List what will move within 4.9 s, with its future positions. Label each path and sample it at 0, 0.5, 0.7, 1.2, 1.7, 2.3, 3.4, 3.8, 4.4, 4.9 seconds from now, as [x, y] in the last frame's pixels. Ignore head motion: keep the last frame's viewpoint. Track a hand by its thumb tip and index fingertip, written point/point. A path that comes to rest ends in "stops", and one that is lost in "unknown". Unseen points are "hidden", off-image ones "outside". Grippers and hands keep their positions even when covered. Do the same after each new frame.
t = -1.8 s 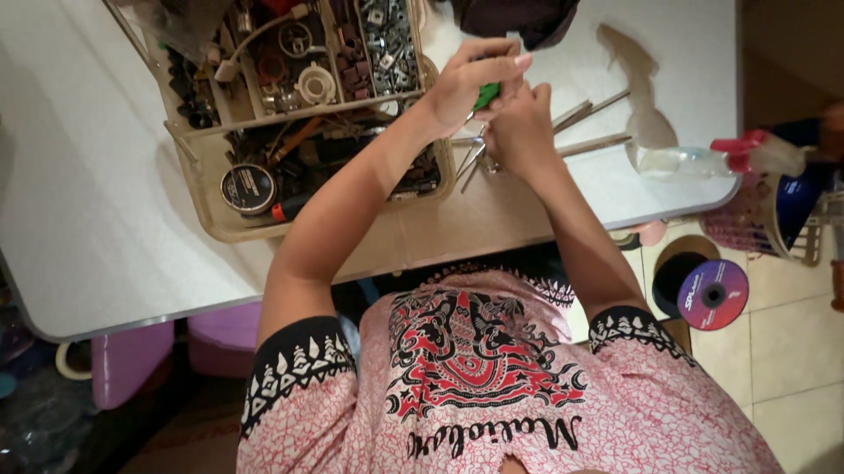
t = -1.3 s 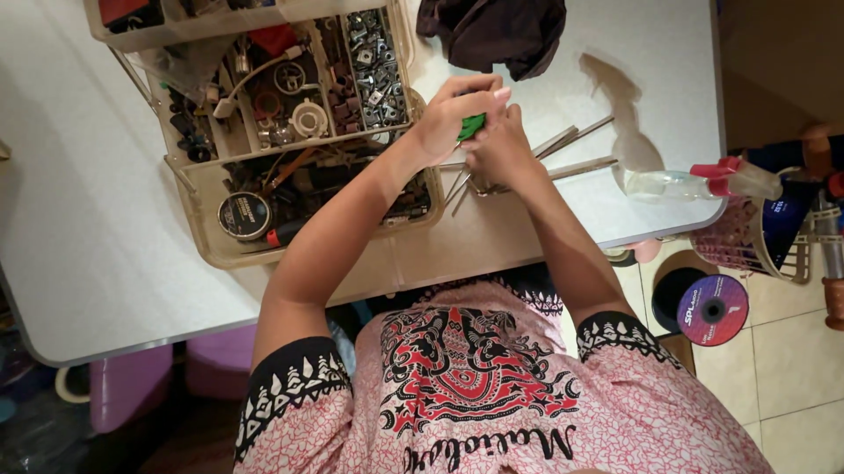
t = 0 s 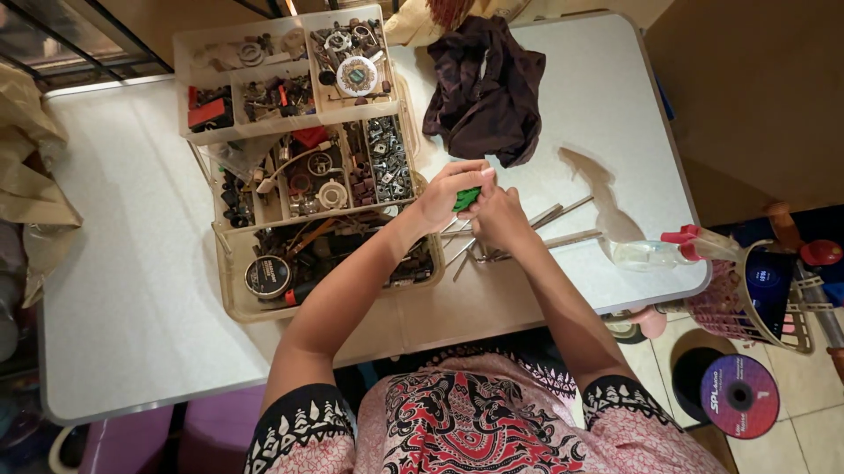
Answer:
thin silver hex key: hidden hidden hidden hidden hidden hidden [559, 209] [522, 202] [516, 200] [529, 210]
left hand: [489, 171]/[480, 193] [470, 155]/[470, 181] [470, 154]/[470, 180] [474, 152]/[472, 177] [476, 153]/[475, 178] [476, 159]/[471, 181] [497, 189]/[501, 186] [508, 199]/[515, 195] [497, 194]/[495, 198] [480, 160]/[500, 203]
right hand: [479, 220]/[473, 217] [479, 199]/[483, 190] [488, 193]/[485, 185] [481, 211]/[469, 206] [470, 212]/[472, 203] [468, 207]/[477, 208] [563, 216]/[568, 212] [545, 211]/[550, 211] [538, 211]/[545, 217] [562, 206]/[565, 199]

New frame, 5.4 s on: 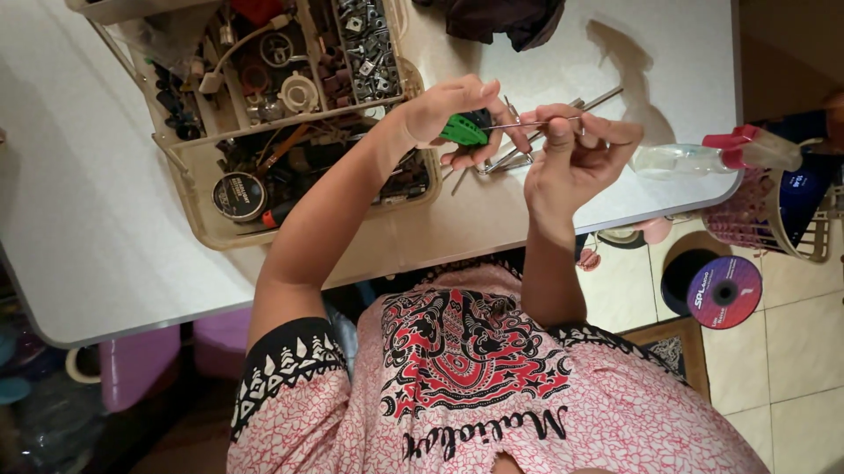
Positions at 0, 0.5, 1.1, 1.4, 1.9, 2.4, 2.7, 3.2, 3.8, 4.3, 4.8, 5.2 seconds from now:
green and black hex key holder: [466, 128] [465, 130] [465, 131] [470, 134] [471, 120] [466, 113] [469, 117] [470, 116] [454, 67] [454, 74] [461, 80] [471, 92]
thin silver hex key: [530, 124] [528, 123] [527, 126] [513, 128] [497, 116] hidden hidden hidden hidden hidden hidden hidden
tiny hex key: [510, 109] [506, 111] [505, 111] hidden hidden hidden hidden hidden [468, 122] [469, 117] [469, 123] [476, 127]
left hand: [495, 83]/[519, 147] [498, 84]/[511, 157] [497, 82]/[508, 162] [505, 79]/[506, 162] [491, 51]/[504, 133] [481, 38]/[504, 127] [483, 44]/[502, 135] [482, 40]/[495, 133] [446, 1]/[491, 60] [452, 25]/[477, 60] [455, 10]/[482, 65] [481, 32]/[495, 77]
right hand: [560, 122]/[594, 121] [560, 120]/[592, 117] [556, 120]/[585, 118] [534, 119]/[555, 117] [503, 121]/[507, 113] [490, 132]/[488, 120] [494, 134]/[491, 124] [499, 128]/[495, 119] [487, 138]/[512, 82] [467, 133]/[473, 140] [467, 146]/[465, 153] [465, 153]/[466, 156]

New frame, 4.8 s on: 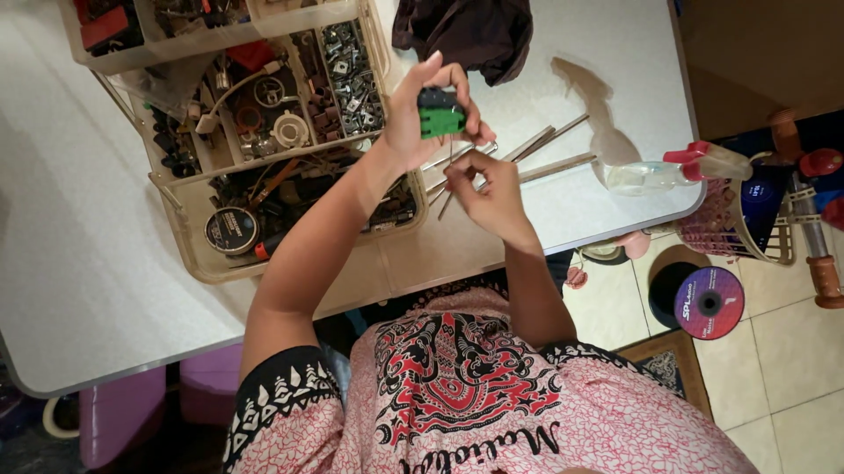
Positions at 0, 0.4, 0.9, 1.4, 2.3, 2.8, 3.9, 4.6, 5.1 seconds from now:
green and black hex key holder: [440, 113] [450, 123] [458, 109] [444, 89] [444, 95] [440, 83] [440, 88] [473, 118] [469, 120]
slim silver hex key: hidden hidden hidden hidden [481, 131] hidden [494, 143] [510, 151] [498, 139]
left hand: [431, 54]/[458, 100] [456, 72]/[471, 109] [454, 72]/[493, 82] [442, 72]/[477, 80] [448, 81]/[476, 91] [449, 71]/[475, 82] [476, 110]/[472, 92] [497, 150]/[501, 128] [493, 154]/[498, 132]
right hand: [450, 171]/[449, 178] [450, 178]/[450, 180] [459, 170]/[454, 173] [519, 142]/[516, 137] [455, 163]/[454, 148] [447, 163]/[444, 143] [514, 139]/[523, 120] [515, 151]/[520, 147] [505, 150]/[533, 126]

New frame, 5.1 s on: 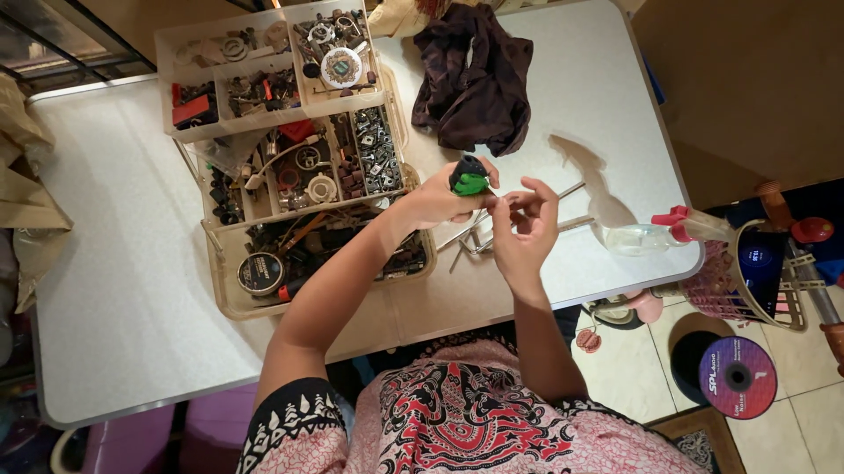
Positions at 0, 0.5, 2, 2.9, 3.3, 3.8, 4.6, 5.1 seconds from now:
green and black hex key holder: [468, 178] [473, 180] [455, 174] [454, 173] [464, 176] [466, 179] [463, 172] [447, 158]
slim silver hex key: [493, 194] [532, 201] [516, 149] [513, 153] [499, 159] [485, 170] [474, 168] [468, 167]
left hand: [489, 206]/[493, 188] [493, 199]/[502, 196] [448, 138]/[498, 191] [447, 136]/[492, 192] [458, 141]/[490, 182] [462, 142]/[489, 192] [457, 138]/[484, 184] [434, 124]/[467, 164]
right hand: [499, 203]/[522, 183] [550, 201]/[564, 186] [537, 139]/[572, 131] [523, 149]/[551, 135] [495, 167]/[516, 154] [488, 179]/[493, 176] [488, 191]/[480, 174] [473, 179]/[474, 162]

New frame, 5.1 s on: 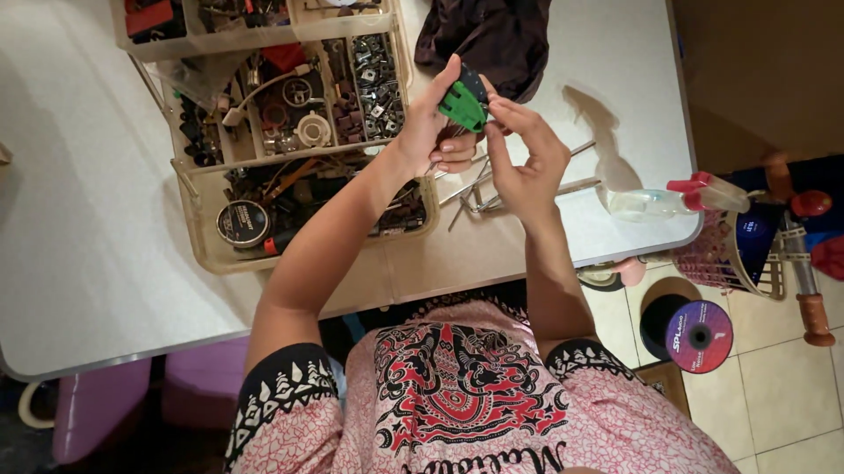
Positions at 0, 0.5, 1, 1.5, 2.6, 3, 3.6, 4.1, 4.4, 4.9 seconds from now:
green and black hex key holder: [464, 100] [474, 112] [475, 115] [518, 110] [533, 121] [527, 125] [518, 132] [534, 140] [510, 145] [489, 114]
slim silver hex key: [487, 113] [495, 124] [495, 129] hidden hidden hidden hidden [537, 153] [525, 139] [508, 118]
tiny hex key: hidden hidden hidden hidden [508, 146] [498, 163] hidden hidden hidden [473, 160]
left hand: [452, 56]/[487, 109] [468, 69]/[496, 117] [473, 73]/[496, 123] [500, 148]/[514, 99] [503, 161]/[517, 85] [501, 138]/[514, 90] [503, 166]/[519, 95] [501, 143]/[517, 88] [489, 110]/[514, 101] [473, 79]/[513, 70]
right hand: [491, 127]/[495, 107] [504, 128]/[505, 121] [499, 135]/[502, 131] [542, 127]/[545, 125] [520, 148]/[569, 91] [508, 158]/[563, 95] [497, 164]/[551, 106] [520, 170]/[567, 103] [514, 177]/[529, 107] [533, 151]/[540, 116]

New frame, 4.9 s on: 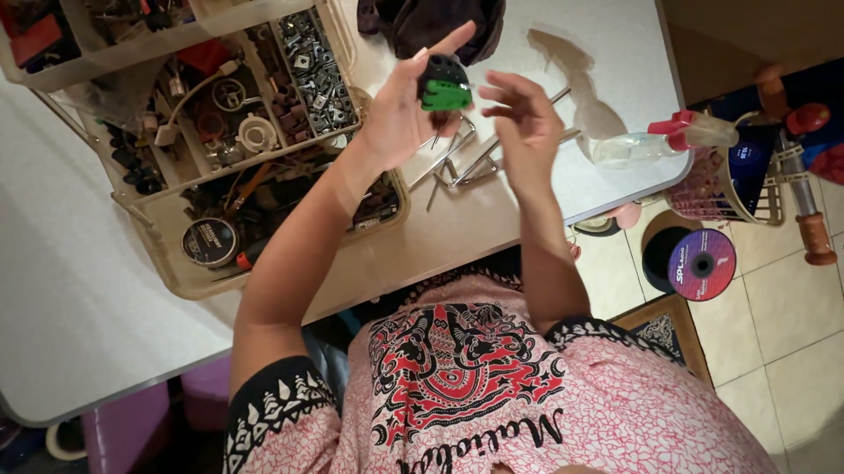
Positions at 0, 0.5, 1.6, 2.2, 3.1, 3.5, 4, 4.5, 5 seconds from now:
green and black hex key holder: [444, 86] [394, 84] [443, 127] [427, 109] [427, 110] [405, 88] [407, 85] [411, 92] [413, 94]
slim silver hex key: [466, 87] [407, 66] hidden hidden hidden hidden hidden hidden hidden
tiny hex key: [435, 138] hidden hidden hidden hidden [418, 152] stops
left hand: [418, 50]/[464, 31] [372, 46]/[438, 30] [457, 104]/[484, 116] [426, 71]/[472, 92] [431, 74]/[473, 90] [424, 75]/[446, 61] [426, 76]/[445, 53] [433, 81]/[450, 57] [437, 86]/[453, 61]
right hand: [500, 118]/[501, 79] [549, 182]/[540, 180] [536, 194]/[529, 183] [548, 182]/[541, 173] [543, 178]/[533, 172] [542, 179]/[531, 172] stops

